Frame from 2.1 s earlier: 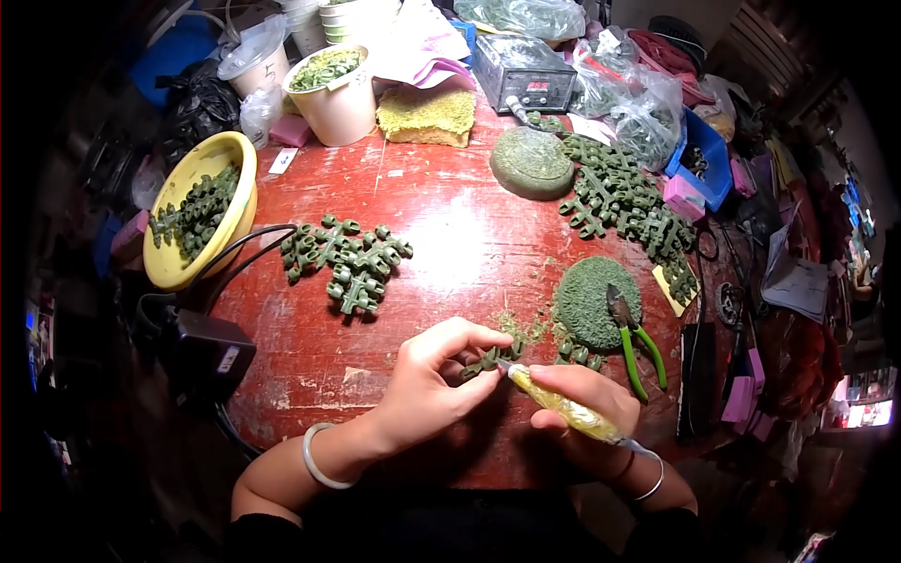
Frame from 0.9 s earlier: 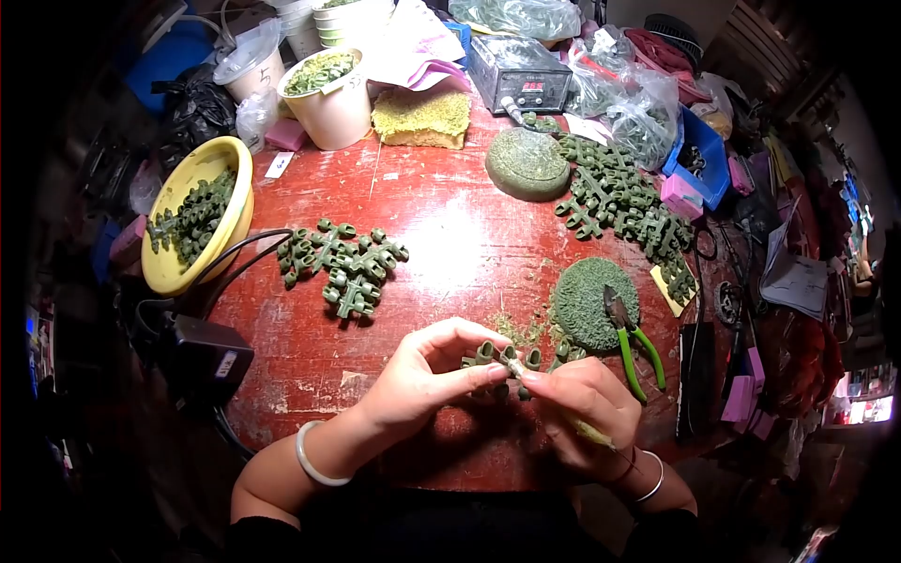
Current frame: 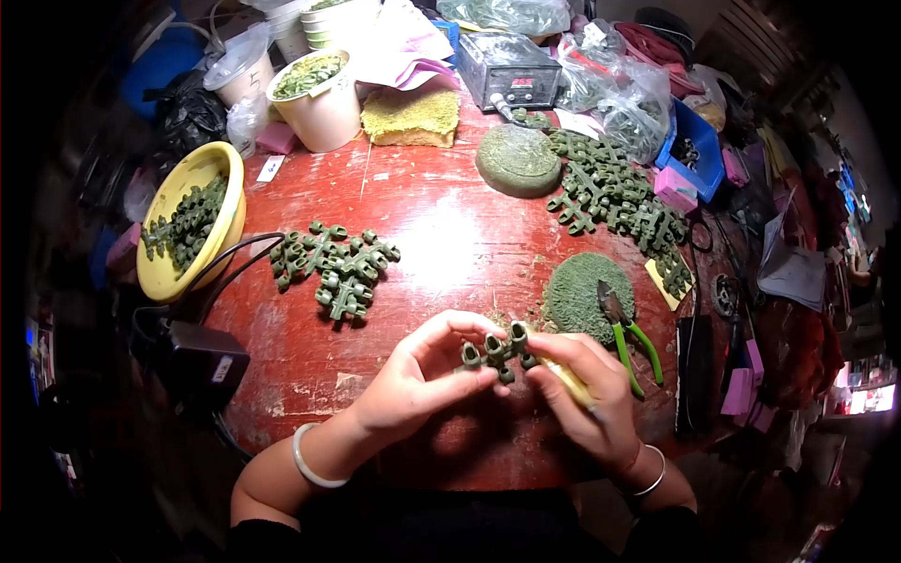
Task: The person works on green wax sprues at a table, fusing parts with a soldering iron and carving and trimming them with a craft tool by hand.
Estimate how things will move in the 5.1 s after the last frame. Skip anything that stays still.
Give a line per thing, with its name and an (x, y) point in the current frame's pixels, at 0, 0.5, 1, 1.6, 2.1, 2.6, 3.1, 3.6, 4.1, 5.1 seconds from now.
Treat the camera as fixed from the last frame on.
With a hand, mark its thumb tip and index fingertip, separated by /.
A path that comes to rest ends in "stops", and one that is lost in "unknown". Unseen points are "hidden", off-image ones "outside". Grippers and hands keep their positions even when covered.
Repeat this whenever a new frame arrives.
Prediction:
yellow-handled craft knife: (566, 379) (550, 393) (590, 396) (581, 396) (583, 393) (583, 408) (587, 402) (587, 407) (590, 398) (584, 400)
green wax sprue: (498, 352) (511, 406) (500, 374) (499, 377) (491, 369) (496, 367) (482, 352) (482, 350) (486, 353) (480, 348)
left hand: (490, 382)/(498, 333) (504, 405)/(515, 360) (494, 394)/(512, 327) (493, 394)/(512, 329) (489, 391)/(507, 323) (492, 390)/(502, 317) (473, 368)/(490, 300) (471, 359)/(492, 299) (473, 370)/(492, 299) (468, 363)/(484, 295)
right hand: (538, 369)/(536, 337) (522, 385)/(513, 363) (544, 386)/(549, 355) (534, 392)/(534, 364) (541, 398)/(540, 369) (531, 405)/(534, 381) (540, 399)/(543, 369) (534, 404)/(540, 369) (540, 392)/(539, 367) (529, 399)/(537, 369)

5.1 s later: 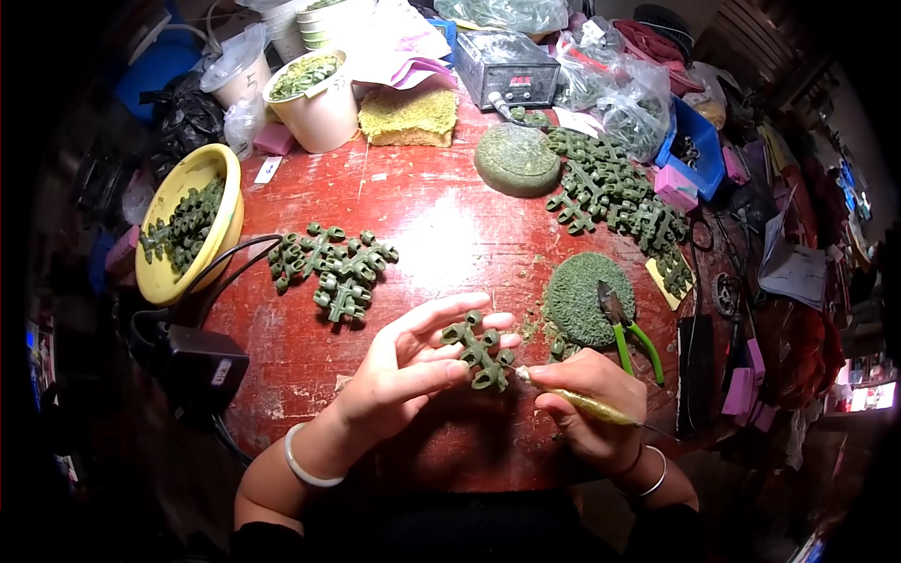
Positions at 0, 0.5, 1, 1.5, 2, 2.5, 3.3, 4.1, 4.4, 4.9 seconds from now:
yellow-handled craft knife: (584, 403) (583, 391) (577, 419) (574, 433) (589, 407) (577, 408) (583, 409) (552, 436) (569, 421) (568, 444)
left hand: (467, 367)/(483, 297) (468, 373)/(481, 296) (465, 364)/(481, 300) (480, 397)/(487, 308) (472, 373)/(481, 301) (470, 370)/(482, 299) (461, 350)/(491, 303) (479, 373)/(494, 319) (476, 369)/(493, 314) (465, 351)/(481, 309)
right hand: (529, 402)/(537, 372) (534, 397)/(534, 370) (527, 405)/(527, 377) (518, 417)/(527, 387) (530, 416)/(533, 383) (524, 410)/(525, 377) (533, 405)/(537, 368) (526, 417)/(515, 394) (528, 403)/(528, 376) (527, 419)/(525, 395)

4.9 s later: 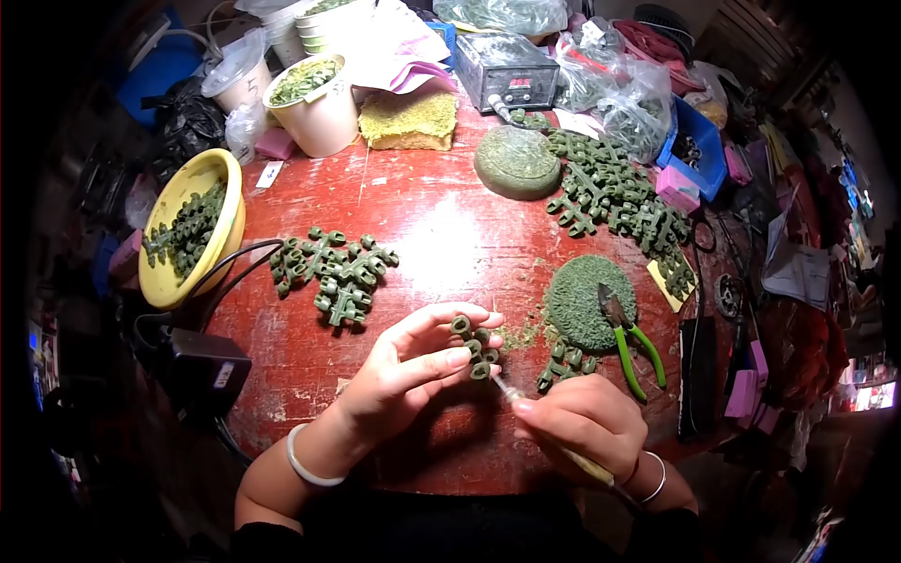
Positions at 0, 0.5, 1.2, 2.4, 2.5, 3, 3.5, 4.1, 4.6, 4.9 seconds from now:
yellow-handled craft knife: (566, 449) (573, 434) (592, 389) (546, 442) (554, 439) (571, 404) (542, 450) (573, 417) (574, 412) (581, 394)
green wax sprue: (474, 348) (478, 353) (468, 361) (486, 391) stops
left hand: (463, 356)/(480, 313) (464, 354)/(485, 314) (443, 324)/(491, 333) (474, 355)/(503, 372) (474, 354)/(501, 374) (470, 355)/(498, 377) (476, 358)/(504, 373) (475, 354)/(505, 367) (473, 359)/(501, 375) (470, 355)/(499, 373)
right hand: (525, 423)/(523, 400) (526, 412)/(529, 387) (549, 386)/(547, 358) (508, 427)/(503, 399) (511, 423)/(510, 396) (529, 404)/(532, 381) (507, 428)/(507, 398) (524, 413)/(525, 387) (530, 400)/(526, 385) (543, 389)/(539, 371)

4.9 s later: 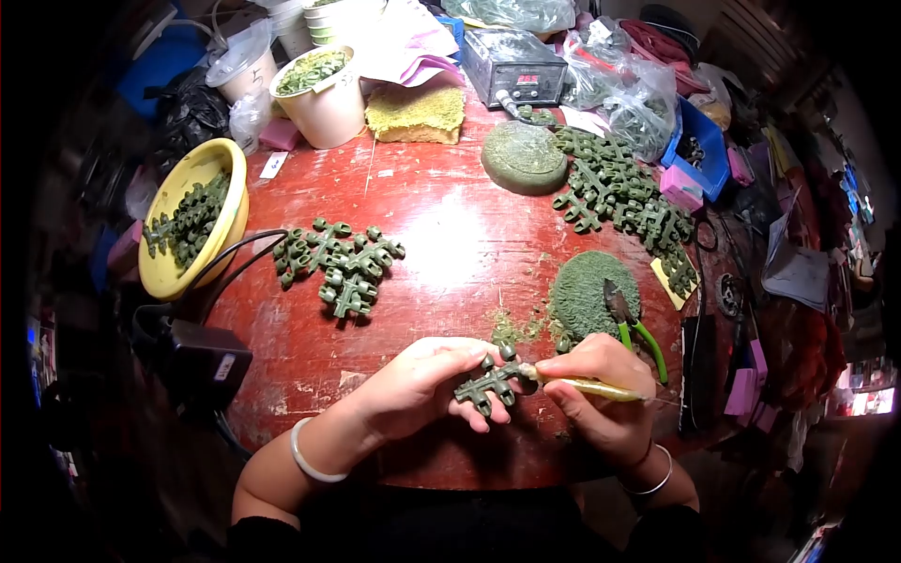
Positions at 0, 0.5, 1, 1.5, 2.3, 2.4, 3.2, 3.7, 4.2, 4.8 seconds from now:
yellow-handled craft knife: (590, 387) (587, 373) (580, 372) (578, 381) (545, 442) (546, 441) (607, 368) (570, 369) (590, 388) (579, 415)
green wax sprue: (491, 380) (495, 396) (493, 399) (489, 400) (500, 364) (502, 367) (507, 368) (508, 371) (491, 350) (489, 343)
left hand: (477, 348)/(505, 367) (485, 358)/(510, 380) (484, 359)/(509, 382) (483, 360)/(506, 385) (484, 356)/(511, 318) (493, 356)/(518, 317) (492, 356)/(519, 314) (492, 362)/(518, 324) (484, 356)/(496, 307) (484, 361)/(485, 292)
right hand: (552, 382)/(549, 364) (550, 387)/(543, 373) (547, 385)/(538, 374) (539, 395)/(529, 381) (509, 430)/(504, 406) (511, 429)/(503, 406) (584, 364)/(575, 352) (544, 373)/(538, 339) (545, 394)/(543, 357) (530, 404)/(530, 375)

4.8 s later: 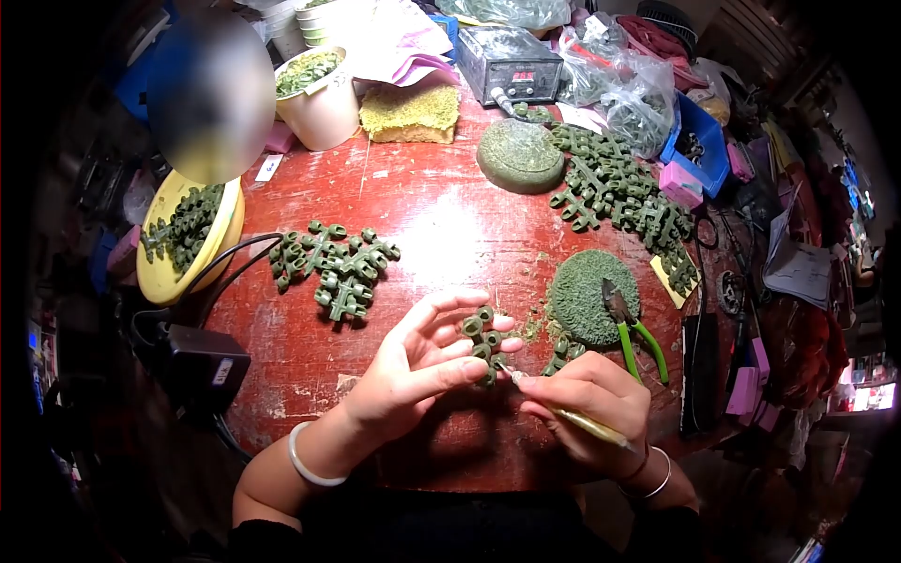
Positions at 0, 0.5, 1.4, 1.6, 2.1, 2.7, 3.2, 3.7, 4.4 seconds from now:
yellow-handled craft knife: (576, 418) (591, 402) (612, 377) (584, 394) (546, 411) (549, 363) (545, 387) (536, 381) (589, 376)
green wax sprue: (484, 346) (482, 348) (453, 329) (311, 251) hidden hidden hidden hidden hidden
large bunch of green wax sprues: (598, 179) (598, 179) (598, 179) (598, 179) (598, 179) (616, 202) (536, 241) (470, 318) (470, 318)
small green wax sprue: (534, 113) (534, 113) (534, 113) (534, 113) (534, 113) (534, 113) (534, 113) (541, 119) (558, 193)
domed green wax disc: (521, 155) (521, 155) (521, 155) (521, 155) (521, 155) (521, 155) (432, 180) (421, 177) (421, 177)
left hand: (478, 365)/(480, 294) (474, 366)/(486, 299) (458, 363)/(462, 285) (344, 281)/(317, 231) (611, 202)/(615, 149) (640, 224)/(644, 182) (570, 263)/(576, 212) (549, 158)/(546, 132) (541, 227)/(544, 206)
right hand: (526, 407)/(525, 379) (546, 383)/(552, 356) (571, 357)/(578, 329) (561, 367)/(552, 336) (546, 397)/(524, 367) (541, 380)/(534, 354) (539, 382)/(530, 365) (530, 390)/(523, 368) (578, 370)/(579, 362)

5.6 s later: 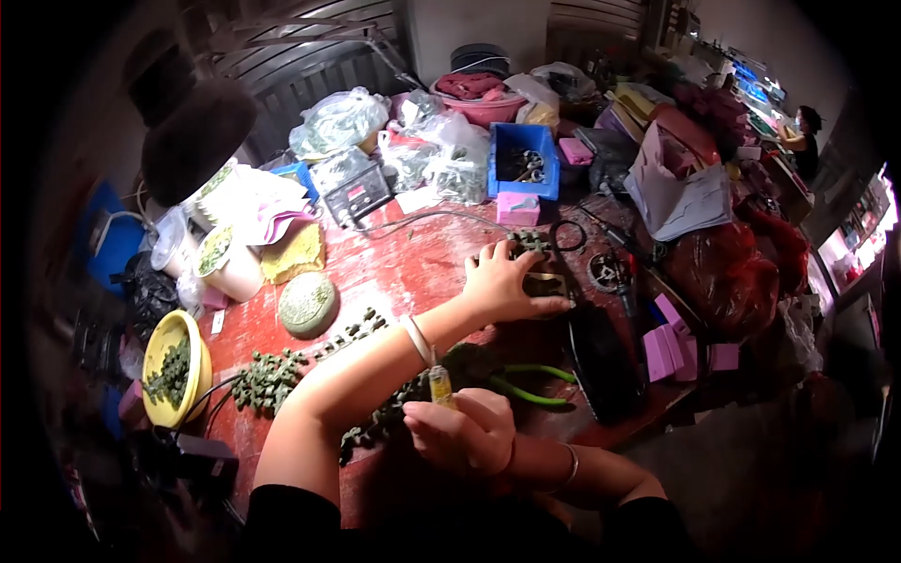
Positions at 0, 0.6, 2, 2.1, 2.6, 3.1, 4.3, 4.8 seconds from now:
yellow-handled craft knife: (443, 398) (439, 404) (428, 409) (405, 404) (400, 431) (403, 429) (416, 422) (410, 429)
small bunch of green wax sprues: (524, 286) (442, 294) hidden hidden hidden hidden hidden hidden
green wax sprue: hidden hidden (362, 345) (370, 419) (373, 428) (370, 429) (365, 430) (362, 429)
left hand: (558, 306)/(535, 256) (467, 286)/(455, 268) (362, 359)/(365, 338) (365, 422)/(370, 402) (366, 439)/(366, 412) stops
right hand: (414, 416)/(412, 402) (405, 411)/(407, 395) (402, 430)/(398, 413) (390, 440)/(381, 410) (376, 434)/(357, 405) (383, 432)/(359, 414) (386, 423)/(372, 408) (381, 434)/(366, 419)

